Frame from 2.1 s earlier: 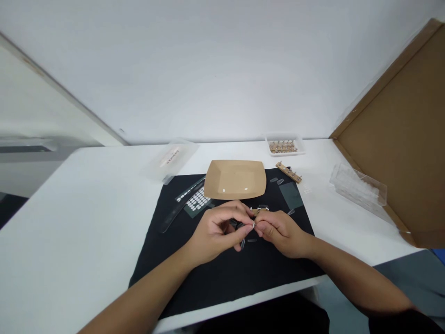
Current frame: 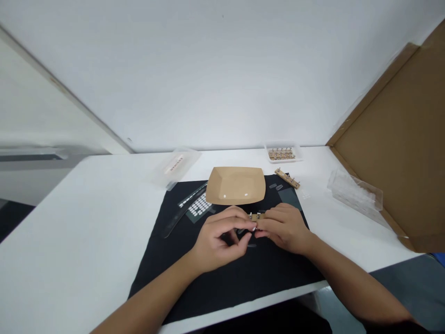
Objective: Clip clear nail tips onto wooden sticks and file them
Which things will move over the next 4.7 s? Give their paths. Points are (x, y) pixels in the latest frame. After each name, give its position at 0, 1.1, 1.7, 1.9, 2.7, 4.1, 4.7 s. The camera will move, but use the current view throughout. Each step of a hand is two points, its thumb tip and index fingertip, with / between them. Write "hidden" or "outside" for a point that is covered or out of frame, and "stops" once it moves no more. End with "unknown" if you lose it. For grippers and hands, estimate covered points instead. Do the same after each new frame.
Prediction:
left hand: (249, 234)/(258, 227) (250, 229)/(252, 227) (252, 227)/(253, 227) (252, 227)/(253, 228) (252, 232)/(255, 227) (249, 222)/(254, 222) (243, 217)/(247, 215)
right hand: (254, 235)/(257, 228) (253, 229)/(259, 230) (252, 235)/(256, 231) (254, 234)/(255, 233) (255, 234)/(257, 235) (257, 227)/(253, 224) (261, 222)/(253, 229)

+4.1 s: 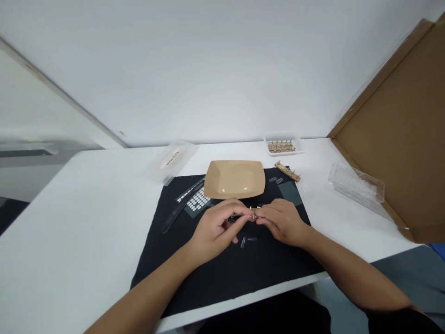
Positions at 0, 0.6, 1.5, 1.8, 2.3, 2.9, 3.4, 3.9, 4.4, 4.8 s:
small metal nail holder peg: (253, 216) (258, 215) (254, 218) (252, 218) (254, 221) (256, 219) (256, 218) (257, 215) (254, 223) (254, 225)
left hand: (248, 216)/(254, 217) (242, 211)/(246, 209) (243, 220)/(251, 222) (240, 219)/(248, 218) (236, 205)/(241, 204) (228, 196)/(232, 195) (220, 188)/(223, 185) (236, 205)/(240, 193) (251, 230)/(256, 216) (251, 230)/(256, 222)
right hand: (257, 221)/(252, 219) (260, 216)/(253, 224) (258, 219)/(254, 228) (258, 221)/(254, 230) (257, 222)/(253, 230) (259, 218)/(255, 227) (259, 219)/(255, 227) (260, 216)/(254, 222) (257, 228)/(253, 229) (256, 230)/(251, 226)

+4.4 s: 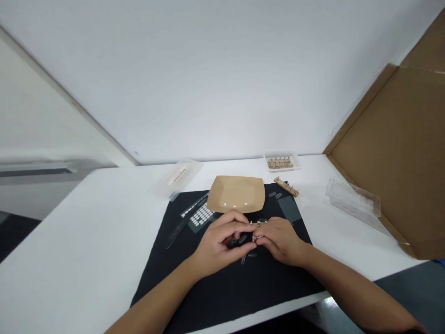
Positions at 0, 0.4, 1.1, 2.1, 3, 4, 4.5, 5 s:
wooden nail stand with metal pegs: (286, 186) (286, 186) (286, 186) (286, 186) (274, 258) (271, 257) stops
small metal nail holder peg: (255, 238) (255, 239) (256, 237) (257, 247) (258, 258) (254, 257) stops
left hand: (252, 244)/(257, 230) (252, 244)/(257, 236) (250, 243)/(256, 236) (252, 250)/(259, 246) (257, 260)/(264, 257) stops
right hand: (257, 242)/(254, 243) (257, 244)/(252, 240) (259, 237)/(256, 222) (292, 191)/(293, 190) (286, 261)/(282, 256) (280, 262)/(278, 253) stops

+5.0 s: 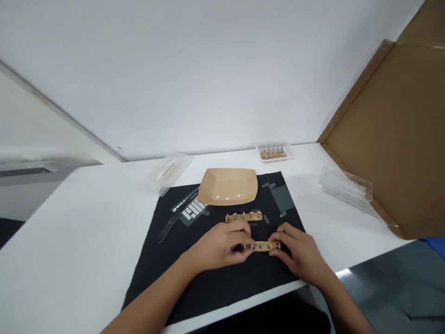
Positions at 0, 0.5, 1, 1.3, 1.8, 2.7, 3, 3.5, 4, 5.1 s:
left hand: (251, 248)/(254, 248) (249, 248)/(254, 248) (249, 248)/(253, 247) (251, 249)/(253, 246) (252, 247)/(253, 248) (247, 249)/(248, 249) (246, 248)/(247, 250) (246, 252)/(247, 247) (232, 239)/(237, 246) (221, 209)/(222, 206)
right hand: (273, 250)/(270, 242) (273, 250)/(270, 242) (273, 250)/(271, 242) (273, 249)/(270, 242) (273, 250)/(270, 242) (272, 249)/(273, 239) (272, 249)/(273, 241) (274, 248)/(273, 239) (286, 242)/(286, 231) (293, 242)/(301, 245)

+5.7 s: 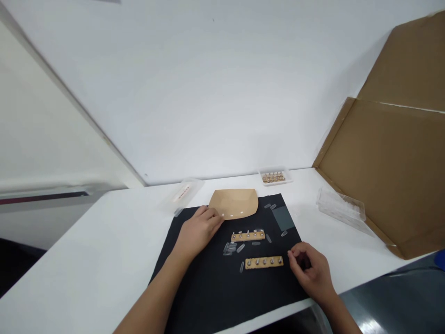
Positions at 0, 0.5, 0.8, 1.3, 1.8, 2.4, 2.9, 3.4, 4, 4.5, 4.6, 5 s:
left hand: (222, 220)/(220, 224) (220, 216)/(222, 215) (214, 214)/(218, 207) (206, 220)/(214, 217) (211, 222)/(213, 223) (216, 227)/(218, 231) (217, 227)/(219, 231) (221, 228)/(226, 231) (228, 231)/(233, 231) stops
right hand: (291, 255)/(294, 259) (291, 253)/(294, 258) (297, 250)/(295, 258) (302, 248)/(294, 248) (283, 214)/(274, 212) (280, 202)/(275, 199) (276, 206)/(271, 204) (274, 204)/(272, 206) (270, 207)/(267, 211) (266, 206)/(265, 204) (266, 206)/(265, 202) (266, 213)/(264, 213)

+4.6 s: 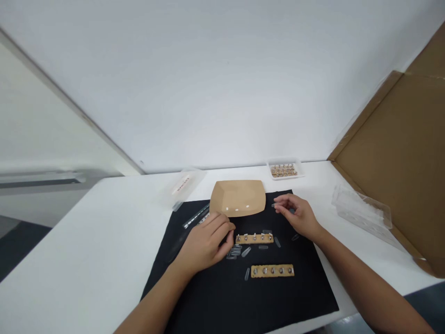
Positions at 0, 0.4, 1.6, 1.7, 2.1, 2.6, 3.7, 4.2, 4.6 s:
wooden nail stand with five metal pegs: (254, 238) (254, 238) (254, 238) (254, 238) (254, 238) (254, 238) (250, 222) (246, 219) (246, 219)
left hand: (229, 231)/(236, 230) (231, 232)/(237, 231) (241, 239)/(245, 238) (241, 239)/(244, 238) (242, 242)/(245, 233) (241, 242)/(244, 234) (239, 230)/(236, 225) (236, 226)/(232, 225) (234, 226)/(231, 224)
right hand: (277, 206)/(275, 202) (275, 213)/(273, 213) (269, 235)/(268, 233) (267, 237)/(268, 234) (268, 248)/(268, 233) (269, 245)/(268, 235) (272, 220)/(267, 218) (283, 205)/(278, 202) (276, 219)/(272, 215)

